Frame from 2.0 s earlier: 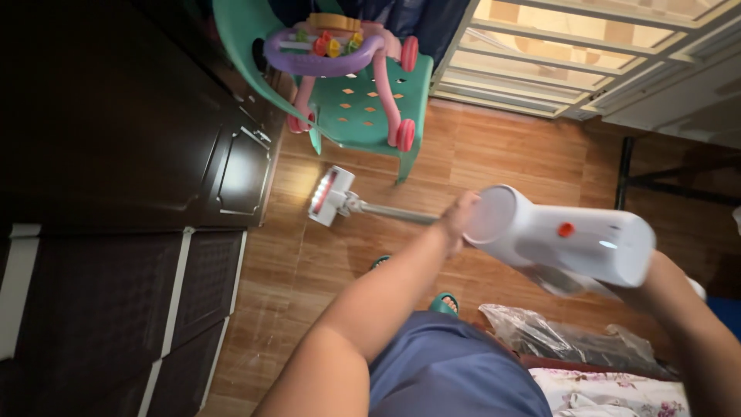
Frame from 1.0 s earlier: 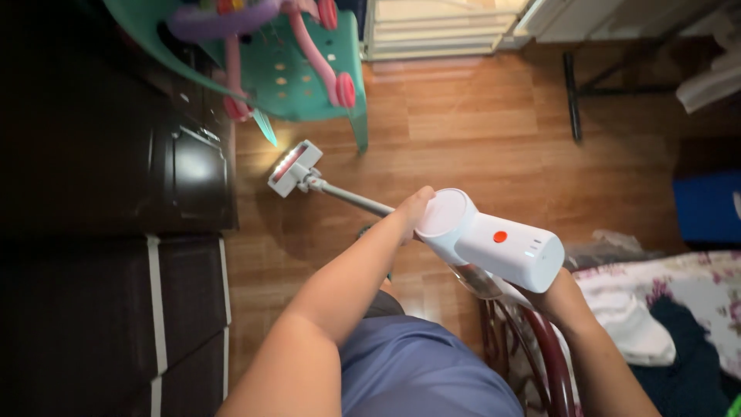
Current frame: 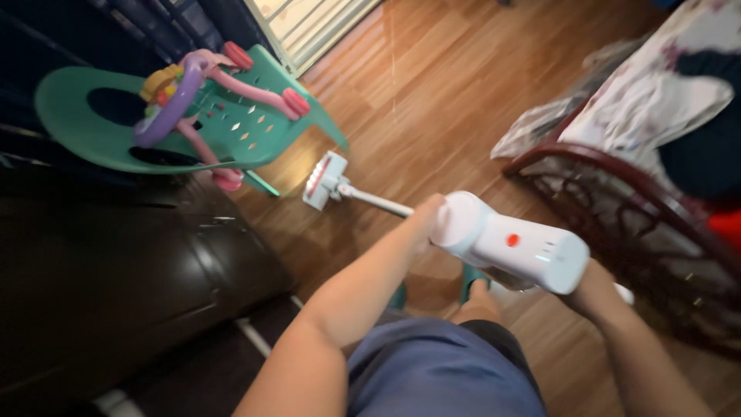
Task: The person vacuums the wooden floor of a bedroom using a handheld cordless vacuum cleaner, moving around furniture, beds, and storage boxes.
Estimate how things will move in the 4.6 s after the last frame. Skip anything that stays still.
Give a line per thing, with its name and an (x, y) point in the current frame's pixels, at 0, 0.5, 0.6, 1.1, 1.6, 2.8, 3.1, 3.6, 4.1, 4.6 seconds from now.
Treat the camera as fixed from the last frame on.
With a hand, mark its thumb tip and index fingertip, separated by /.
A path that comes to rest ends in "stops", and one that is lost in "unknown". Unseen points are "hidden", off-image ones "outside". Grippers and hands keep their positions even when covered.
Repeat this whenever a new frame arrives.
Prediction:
white cordless stick vacuum cleaner: (479, 231) (451, 259) (480, 274) outside (591, 398) (417, 111) (484, 133) (525, 177) (450, 82) (495, 105)
left hand: (444, 199)/(455, 206) (420, 226)/(425, 236) (450, 238)/(457, 246) (634, 387)/(631, 394) (590, 339)/(589, 354) (386, 103)/(385, 100) (442, 113)/(452, 124) (501, 121)/(522, 139) (437, 30)/(451, 51) (475, 47)/(487, 70)
right hand: (547, 273)/(545, 255) (506, 303)/(509, 286) (541, 323)/(541, 305) outside outside (449, 154)/(458, 143) (528, 182)/(537, 164) (559, 254)/(578, 222) (465, 145)/(490, 129) (523, 172)/(551, 155)

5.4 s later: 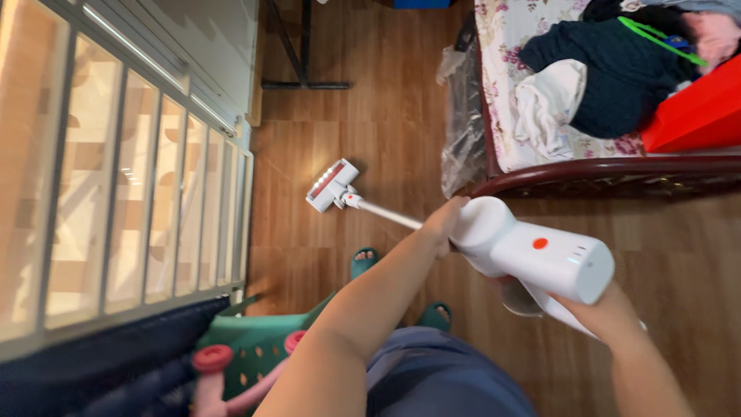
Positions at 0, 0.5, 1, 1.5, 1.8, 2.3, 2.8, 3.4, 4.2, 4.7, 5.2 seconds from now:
white cordless stick vacuum cleaner: (501, 237) (392, 161) (414, 154) (528, 277) (516, 266) (469, 136) (446, 10) outside outside (468, 72) (457, 48)
left hand: (466, 201)/(482, 213) (363, 127)/(375, 140) (383, 126)/(392, 128) (503, 216)/(514, 234) (508, 205)/(514, 226) (448, 99)/(453, 109) outside/(423, 9) outside outside (464, 36)/(480, 59) (466, 9)/(467, 34)
right hand: (551, 294)/(564, 267) (411, 205)/(424, 183) (440, 191)/(452, 166) (579, 337)/(604, 317) (534, 323)/(561, 305) (465, 184)/(483, 178) (452, 34)/(461, 23) outside outside (466, 105)/(478, 87) (440, 81)/(459, 79)

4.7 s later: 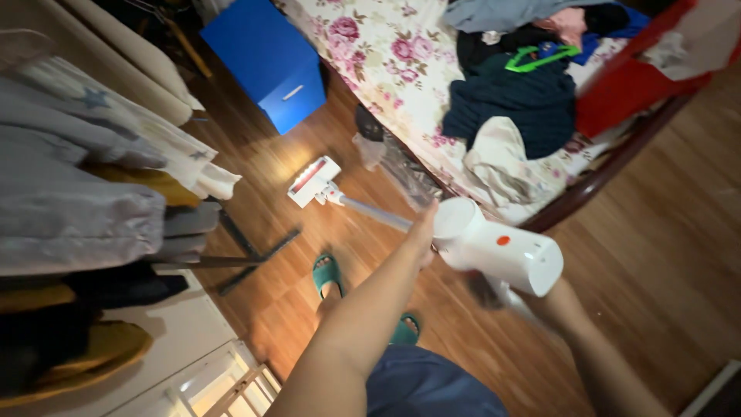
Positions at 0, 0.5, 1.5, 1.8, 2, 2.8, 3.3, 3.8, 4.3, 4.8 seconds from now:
white cordless stick vacuum cleaner: (472, 237) (441, 217) (531, 290) (634, 357) (665, 354) (513, 250) (573, 250) (629, 279) (678, 314) outside
left hand: (435, 199)/(459, 204) (418, 174)/(427, 185) (521, 239)/(522, 249) (611, 301)/(602, 294) (641, 305)/(623, 302) (474, 232)/(469, 232) (532, 222)/(517, 231) (585, 249)/(571, 255) (638, 277)/(612, 284) outside/(717, 245)
right hand: (509, 284)/(503, 259) (463, 271)/(470, 250) (575, 353)/(568, 323) outside/(696, 390) outside/(730, 384) (593, 251)/(576, 235) (651, 258)/(619, 232) (725, 292)/(691, 267) outside/(737, 315) outside

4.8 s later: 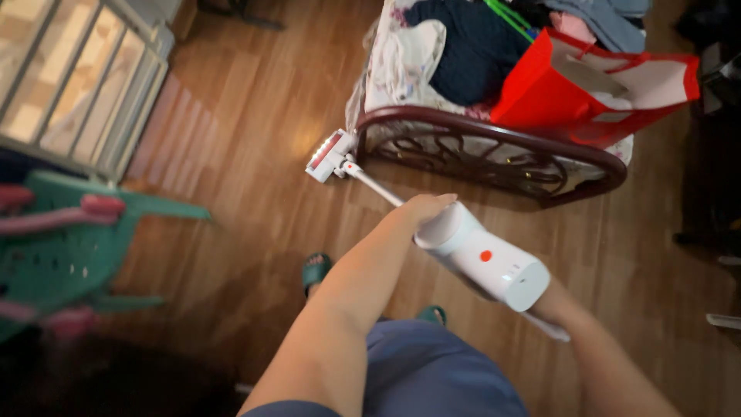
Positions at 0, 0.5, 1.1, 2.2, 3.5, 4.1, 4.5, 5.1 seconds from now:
white cordless stick vacuum cleaner: (457, 240) (483, 266) (457, 192) (503, 203) (429, 278) (445, 292) (571, 250) (633, 286)
left hand: (456, 195)/(446, 207) (474, 221)/(467, 234) (425, 155)/(425, 178) (471, 177)/(461, 184) (392, 267)/(392, 268) (410, 281)/(397, 281) (532, 239)/(521, 237) (592, 291)/(585, 288)
right hand: (502, 284)/(504, 263) (545, 311)/(541, 293) (521, 206)/(513, 198) (567, 227)/(550, 207) (488, 267)/(479, 260) (506, 301)/(488, 284) (652, 261)/(622, 247) (714, 300)/(680, 277)

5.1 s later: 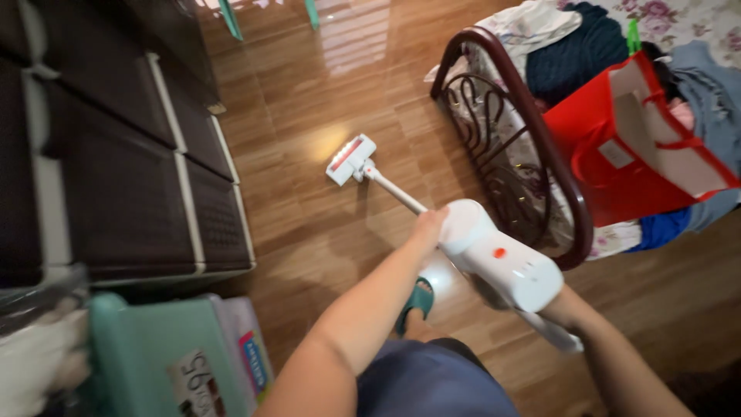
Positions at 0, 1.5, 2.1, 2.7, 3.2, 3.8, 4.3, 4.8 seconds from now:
white cordless stick vacuum cleaner: (475, 237) (595, 416) (415, 342) (444, 376) outside outside (527, 363) outside
left hand: (446, 210)/(446, 219) (545, 384)/(562, 384) (368, 318)/(396, 312) (401, 345)/(419, 345) outside outside (508, 354)/(497, 332) outside
right hand: (513, 293)/(512, 266) outside (473, 382)/(470, 358) outside/(485, 395) outside outside outside/(537, 414) outside

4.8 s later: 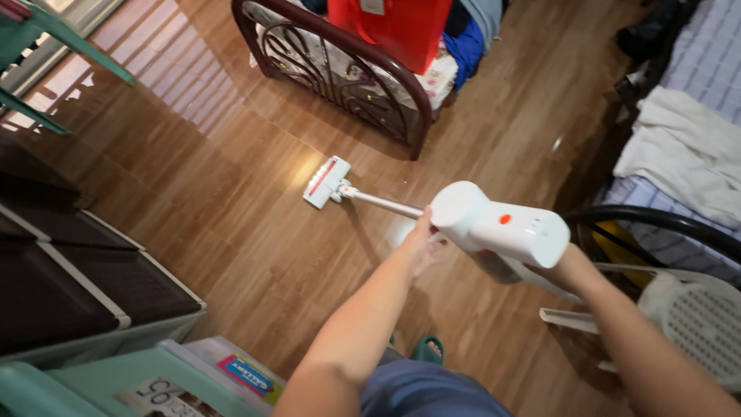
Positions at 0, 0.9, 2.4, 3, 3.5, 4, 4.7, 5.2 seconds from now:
white cordless stick vacuum cleaner: (472, 220) (496, 264) (346, 91) (343, 74) (346, 39) (286, 51) outside outside
left hand: (429, 208)/(442, 217) (470, 228)/(480, 243) (312, 73)/(330, 94) (321, 49)/(333, 69) (314, 20)/(329, 40) (260, 22)/(275, 44) outside outside
right hand: (523, 259)/(521, 236) (515, 331)/(530, 310) (380, 119)/(385, 115) (363, 84)/(372, 81) (384, 53)/(384, 45) (318, 65)/(321, 58) outside outside

